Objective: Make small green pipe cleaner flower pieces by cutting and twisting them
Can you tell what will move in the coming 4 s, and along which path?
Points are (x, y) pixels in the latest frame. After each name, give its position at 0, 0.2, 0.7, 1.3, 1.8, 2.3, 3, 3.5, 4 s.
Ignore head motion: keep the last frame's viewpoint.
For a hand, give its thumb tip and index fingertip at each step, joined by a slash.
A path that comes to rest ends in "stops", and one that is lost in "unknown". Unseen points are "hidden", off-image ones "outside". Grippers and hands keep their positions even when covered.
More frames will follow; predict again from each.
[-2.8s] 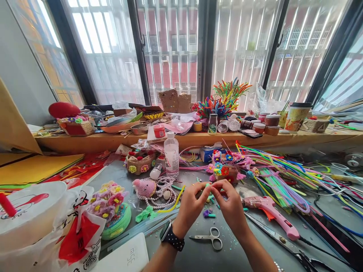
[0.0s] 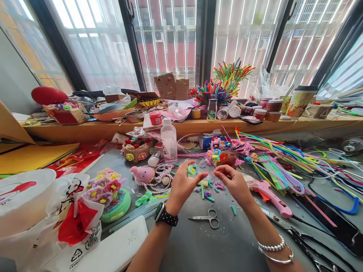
green pipe cleaner flower: (192, 171) (194, 172) (196, 176) (187, 172) (179, 169) (180, 168) (186, 171) (176, 175) hidden
small clear plastic cover: hidden (206, 167) (208, 167) (205, 164) (196, 155) hidden hidden hidden hidden
left hand: (205, 173)/(196, 163) (209, 178)/(199, 161) (211, 179)/(202, 159) (200, 169)/(187, 157) (184, 165)/(180, 159) (187, 163)/(185, 159) (182, 175)/(184, 176) (171, 179)/(171, 179) (162, 175)/(161, 175)
right hand: (215, 172)/(214, 174) (217, 172)/(216, 174) (219, 171)/(218, 170) (211, 165)/(212, 167) (198, 159)/(197, 161) (202, 166)/(199, 165) (224, 175)/(223, 180) (250, 162)/(249, 169) (307, 162)/(304, 158)

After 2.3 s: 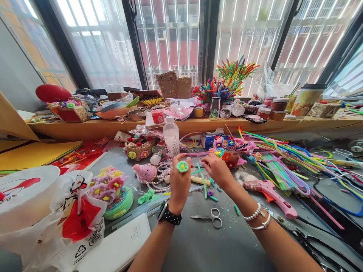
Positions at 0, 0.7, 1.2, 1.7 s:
green pipe cleaner flower: (182, 166) (188, 170) (178, 173) hidden
left hand: (189, 161)/(187, 157) (184, 173)/(186, 175) (173, 177)/(173, 178) (164, 173)/(163, 174)
right hand: (204, 165)/(201, 164) (227, 174)/(225, 179) (254, 162)/(253, 168) (315, 162)/(311, 157)

